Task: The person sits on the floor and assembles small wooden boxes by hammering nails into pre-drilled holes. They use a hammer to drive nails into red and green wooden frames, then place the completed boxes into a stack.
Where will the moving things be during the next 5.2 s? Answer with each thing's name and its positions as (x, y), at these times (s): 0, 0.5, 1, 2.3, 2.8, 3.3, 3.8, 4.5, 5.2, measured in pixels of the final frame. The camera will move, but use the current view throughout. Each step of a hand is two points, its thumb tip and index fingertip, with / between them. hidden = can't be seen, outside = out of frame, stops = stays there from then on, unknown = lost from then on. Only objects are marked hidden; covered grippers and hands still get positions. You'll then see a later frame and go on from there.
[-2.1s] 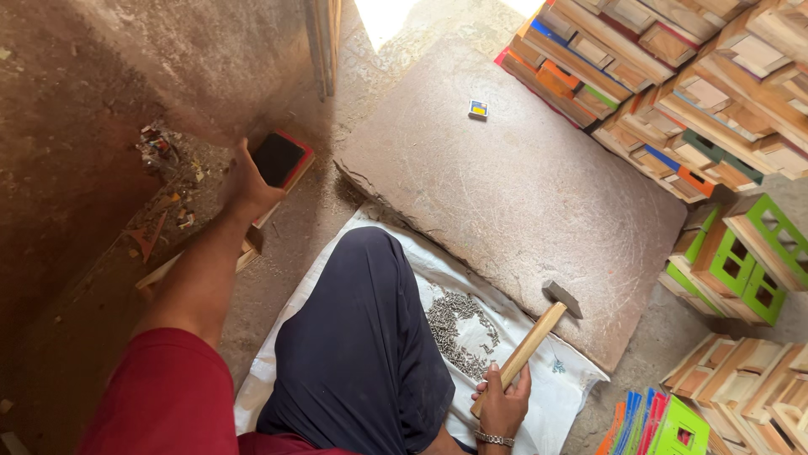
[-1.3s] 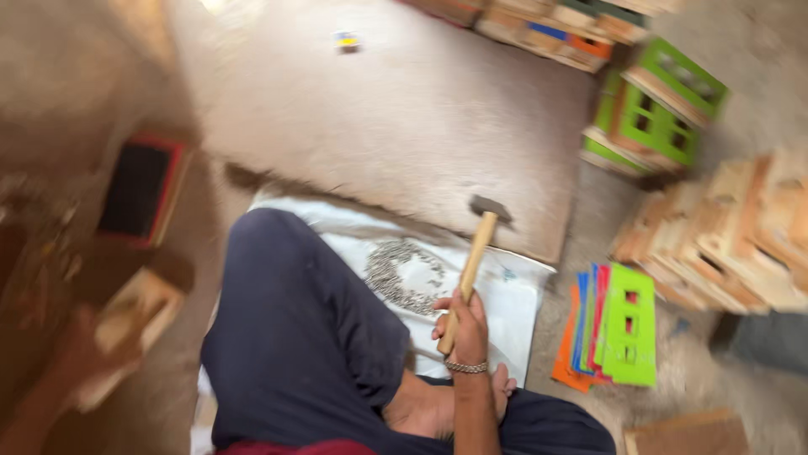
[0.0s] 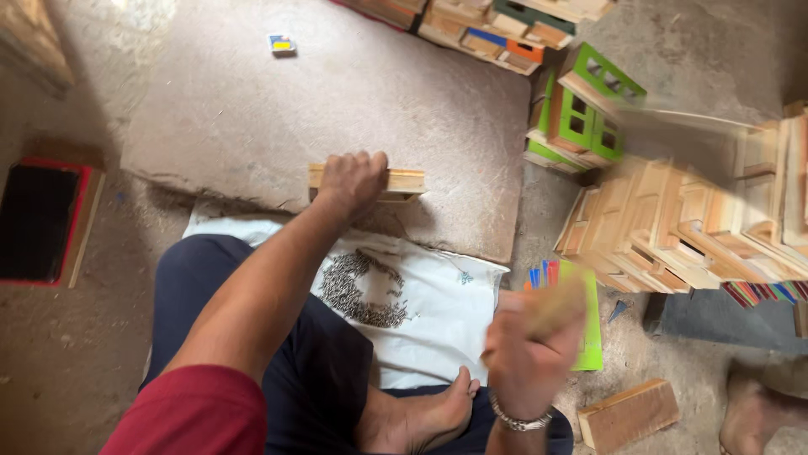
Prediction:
hammer with wooden handle: (606, 240) (472, 276) (426, 311) (461, 289) stops
open wooden box: (379, 185) (361, 187) (376, 189) (381, 188) (383, 193) (385, 189) (387, 189) (384, 187) (391, 190)
green plate with three square cutouts: (586, 322) (586, 322) (586, 322) (586, 322) (587, 306) (444, 180) (380, 167) (383, 171) (391, 180)
left hand: (378, 168)/(368, 172) (358, 172)/(356, 174) (333, 194)/(325, 172) (350, 212)/(344, 179) (357, 210)/(365, 206) (346, 166)/(333, 164) (339, 178)/(336, 169) (335, 208)/(348, 133) (352, 207)/(334, 175)
right hand: (513, 302)/(548, 280) (424, 314)/(448, 301) (409, 357)/(412, 346) (485, 314)/(511, 300) (567, 335)/(583, 336) (451, 236)/(463, 222) (410, 213)/(446, 184) (416, 227)/(421, 162) (410, 231)/(463, 178)

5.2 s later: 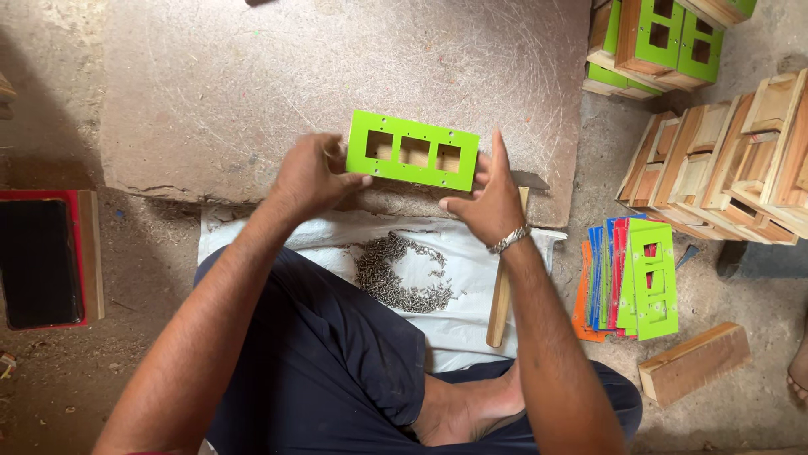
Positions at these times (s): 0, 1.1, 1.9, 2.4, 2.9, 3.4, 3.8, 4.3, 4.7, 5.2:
hammer with wooden handle: (505, 272) (500, 254) (503, 261) (507, 253) (507, 246) (516, 256) (513, 231) (488, 209) (490, 205) (495, 213)
open wooden box: (413, 155) (434, 167) stops
green plate with three square cutouts: (413, 150) (434, 163) stops
left hand: (368, 183)/(342, 143) (376, 287)/(386, 278) (382, 282)/(379, 284) (430, 161)/(438, 163) (441, 135)/(447, 133) (448, 139)/(449, 137) (447, 139)/(450, 138) (446, 142)/(437, 83) (445, 139)/(432, 77) (444, 142)/(431, 70)
right hand: (441, 205)/(504, 129) (466, 312)/(510, 283) (470, 306)/(496, 278) (475, 303)/(496, 275) (478, 302)/(495, 275) (517, 282)/(495, 260) (490, 285)/(523, 249) (474, 263)/(499, 226) (477, 260)/(501, 222) (482, 265)/(509, 226)

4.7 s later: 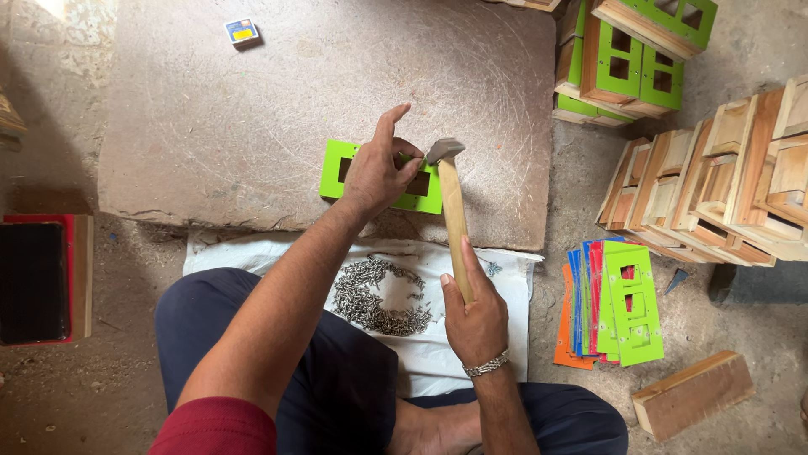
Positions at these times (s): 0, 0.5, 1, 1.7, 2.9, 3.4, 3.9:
hammer with wooden handle: (453, 221) (458, 228) (570, 288) (463, 245) (495, 291) stops
left hand: (418, 161)/(402, 104) (417, 163)/(399, 97) (398, 149)/(391, 102) (404, 153)/(396, 108) (396, 236)/(400, 176) (371, 330)/(385, 316) (392, 295)/(394, 286)
right hand: (445, 276)/(469, 238) (448, 280)/(475, 242) (462, 256)/(512, 227) (444, 294)/(475, 263) (481, 317)/(497, 284) stops

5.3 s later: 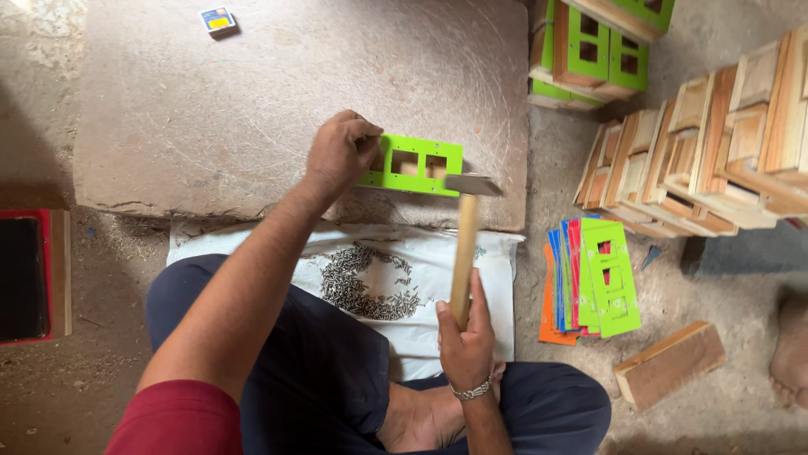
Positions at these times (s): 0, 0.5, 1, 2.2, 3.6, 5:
hammer with wooden handle: (463, 253) (418, 214) (411, 196) (420, 182) (399, 182) (487, 254)
left hand: (380, 137)/(380, 135) (378, 135)/(381, 122) (372, 137)/(354, 91) (371, 136)/(348, 90) (355, 128)/(343, 93) (379, 194)/(394, 139)
right hand: (441, 304)/(474, 268) (405, 272)/(431, 233) (403, 247)/(424, 207) (407, 244)/(429, 203) (395, 241)/(414, 200) (460, 288)/(492, 263)

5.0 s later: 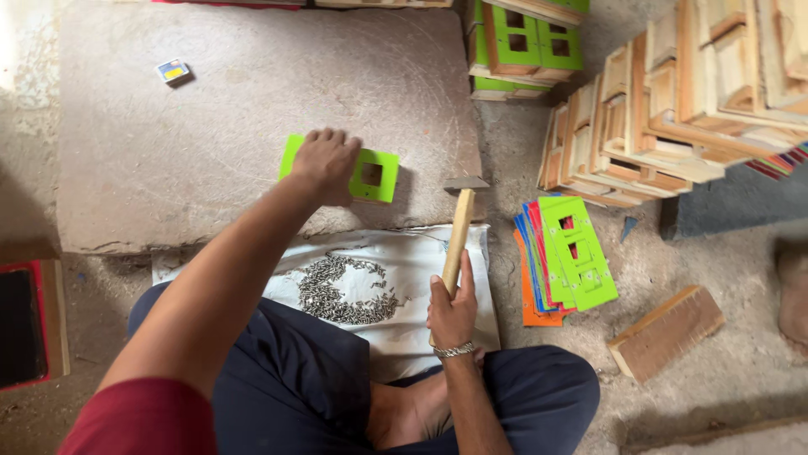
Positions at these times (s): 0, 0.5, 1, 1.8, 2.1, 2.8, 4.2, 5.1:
hammer with wooden handle: (457, 243) (415, 245) (423, 248) (425, 241) (425, 241) (406, 221) (401, 196) (387, 203)
open wooden box: (360, 174) (345, 187) stops
left hand: (346, 200)/(353, 147) (340, 317)/(339, 288) (345, 298)/(343, 297) (358, 158)/(365, 156) (360, 163)/(367, 157) (361, 164)/(365, 157) (348, 157)/(334, 116) (345, 157)/(334, 128)
right hand: (434, 278)/(465, 251) (405, 289)/(431, 253) (405, 292)/(434, 255) (409, 285)/(437, 251) (409, 283)/(436, 252) (398, 277)/(423, 237) (398, 244)/(423, 202) (388, 252)/(405, 212)

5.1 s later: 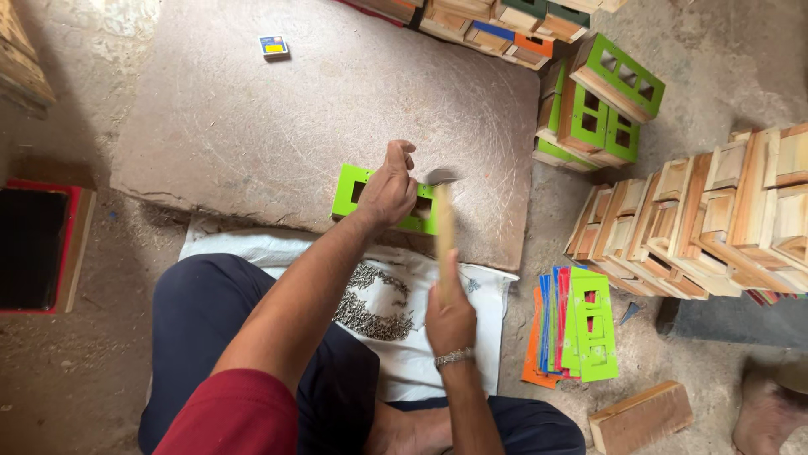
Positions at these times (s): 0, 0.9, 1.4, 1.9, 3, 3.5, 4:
hammer with wooden handle: (446, 234) (467, 302) (470, 303) (469, 303) (468, 288) (431, 236) (406, 229)
left hand: (410, 176)/(409, 146) (382, 302)/(386, 295) (359, 318)/(358, 314) (381, 231)/(386, 229) (375, 171)/(379, 167) (375, 168)/(378, 160) (373, 170)/(359, 124)
right hand: (435, 281)/(462, 247) (452, 323)/(464, 297) (456, 327)/(468, 299) (457, 323)/(467, 298) (440, 332)/(476, 305) (417, 290)/(445, 256) (402, 278)/(423, 240)

